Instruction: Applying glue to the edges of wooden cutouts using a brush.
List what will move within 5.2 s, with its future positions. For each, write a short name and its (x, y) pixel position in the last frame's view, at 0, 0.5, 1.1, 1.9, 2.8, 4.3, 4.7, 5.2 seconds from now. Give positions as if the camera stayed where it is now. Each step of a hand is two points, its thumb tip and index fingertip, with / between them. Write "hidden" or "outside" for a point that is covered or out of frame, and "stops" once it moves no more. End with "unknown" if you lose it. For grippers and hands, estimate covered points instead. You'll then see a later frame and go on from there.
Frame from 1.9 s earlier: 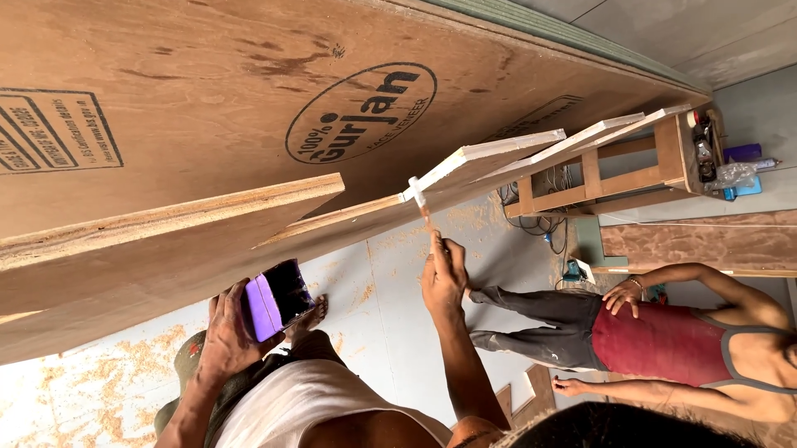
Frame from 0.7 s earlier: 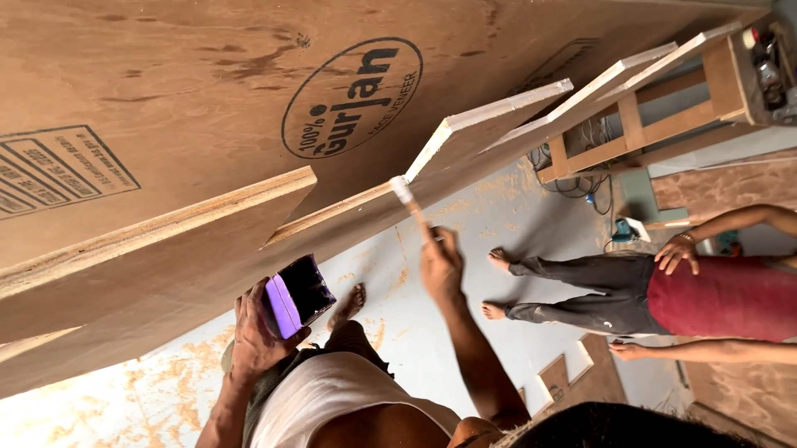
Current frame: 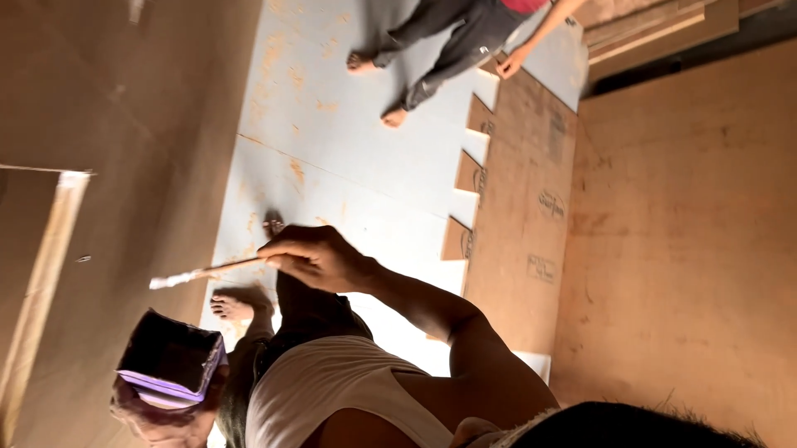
purple glue container: (171, 360) (167, 381) outside outside outside outside outside outside
thin wooden glue brush: (212, 270) (256, 266) outside outside outside outside outside outside
left hand: (224, 360)/(175, 345) (230, 385)/(137, 382) outside outside outside outside outside outside
right hand: (270, 264)/(256, 253) (326, 245)/(316, 236) outside outside outside (94, 383)/(27, 383) outside (75, 406)/(20, 401)

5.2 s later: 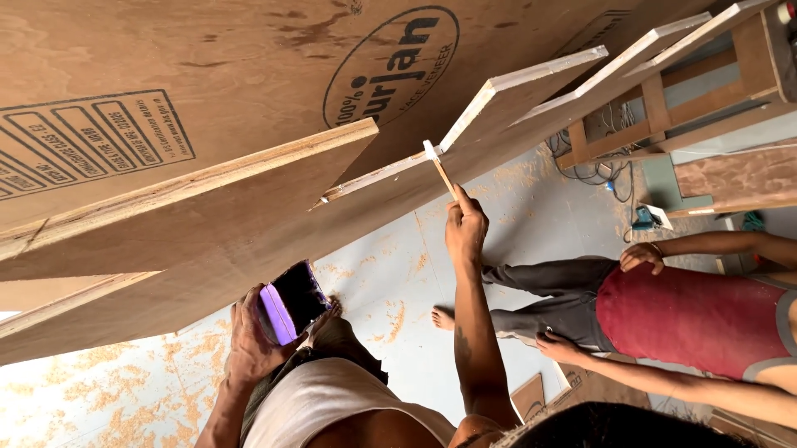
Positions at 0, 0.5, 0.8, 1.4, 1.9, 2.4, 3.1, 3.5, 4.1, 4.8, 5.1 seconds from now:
purple glue container: (293, 302) (290, 307) (297, 309) (326, 321) (302, 332) (283, 367) (262, 371) (263, 371) (266, 364) (270, 362) (272, 359)
thin wooden glue brush: (442, 173) (360, 218) (368, 218) (387, 189) (352, 207) (310, 235) (308, 243) (337, 201) (330, 227) (336, 237) (359, 213)
left hand: (303, 332)/(255, 285) (306, 338)/(253, 292) (310, 335)/(264, 292) (351, 351)/(296, 305) (337, 357)/(261, 320) (326, 381)/(237, 362) (304, 381)/(213, 374) (303, 381)/(211, 373) (307, 376)/(218, 365) (310, 377)/(222, 361) (312, 373)/(225, 359)
right hand: (456, 208)/(455, 187) (383, 253)/(380, 233) (387, 253)/(382, 232) (399, 232)/(396, 204) (356, 254)/(353, 229) (331, 268)/(323, 249) (313, 277)/(310, 267) (343, 248)/(337, 237) (334, 268)/(332, 252) (340, 270)/(335, 255) (372, 259)/(361, 239)

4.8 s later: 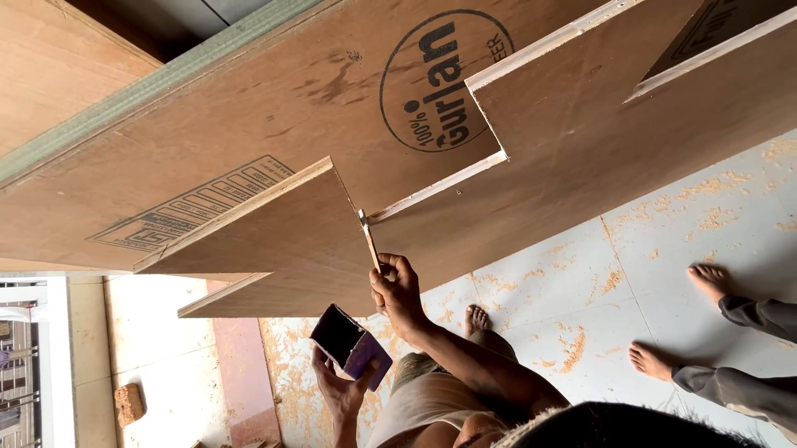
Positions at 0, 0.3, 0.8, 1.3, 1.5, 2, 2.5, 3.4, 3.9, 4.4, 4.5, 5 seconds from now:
purple glue container: (350, 346) (352, 343) (347, 343) (350, 342) (350, 340) (338, 332) (316, 334) (312, 324) (317, 321) stops
thin wooden glue brush: (371, 244) (359, 223) (350, 228) (347, 229) (360, 246) (480, 178) (402, 236) (403, 220) (403, 204) (413, 137) (416, 159) (333, 163)
left hand: (378, 364)/(319, 340) (380, 361)/(321, 338) (378, 358)/(319, 336) (376, 358)/(320, 335) (377, 358)/(324, 334) (365, 351)/(315, 330) (334, 360)/(291, 325) (323, 358)/(288, 316) (329, 349)/(292, 309) (330, 348)/(292, 308) stops
right hand: (371, 273)/(375, 260) (369, 263)/(369, 245) (355, 264)/(358, 248) (354, 272)/(355, 249) (371, 282)/(370, 262) (495, 213)/(488, 190) (420, 261)/(413, 245) (422, 249)/(416, 230) (415, 238)/(418, 218) (421, 187)/(430, 162) (418, 201)/(431, 175) (320, 186)/(328, 176)

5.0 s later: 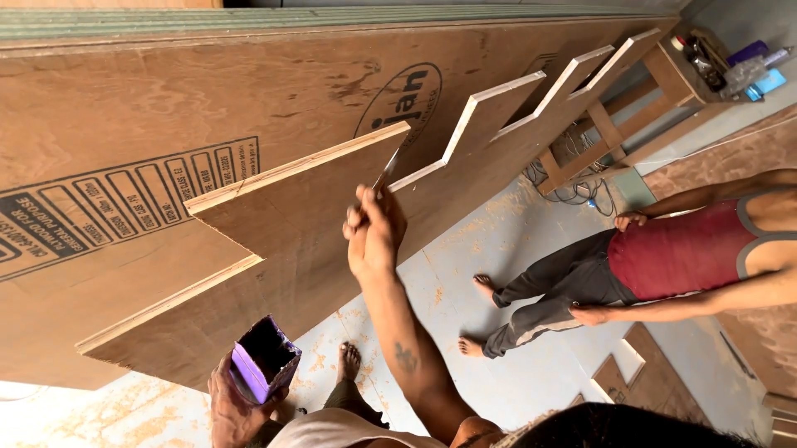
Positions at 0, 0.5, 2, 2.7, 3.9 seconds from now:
purple glue container: (264, 360) (265, 359) (305, 342) (314, 337) (295, 330)
thin wooden glue brush: (385, 173) (420, 195) (308, 327) hidden (335, 316)
left hand: (284, 392)/(230, 351) (284, 391)/(231, 352) (317, 372)/(273, 321) (316, 363)/(285, 312) (306, 366)/(254, 318)
right hand: (370, 191)/(369, 185) (425, 215)/(428, 193) (317, 340)/(305, 337) (332, 334)/(332, 341) (367, 325)/(357, 317)

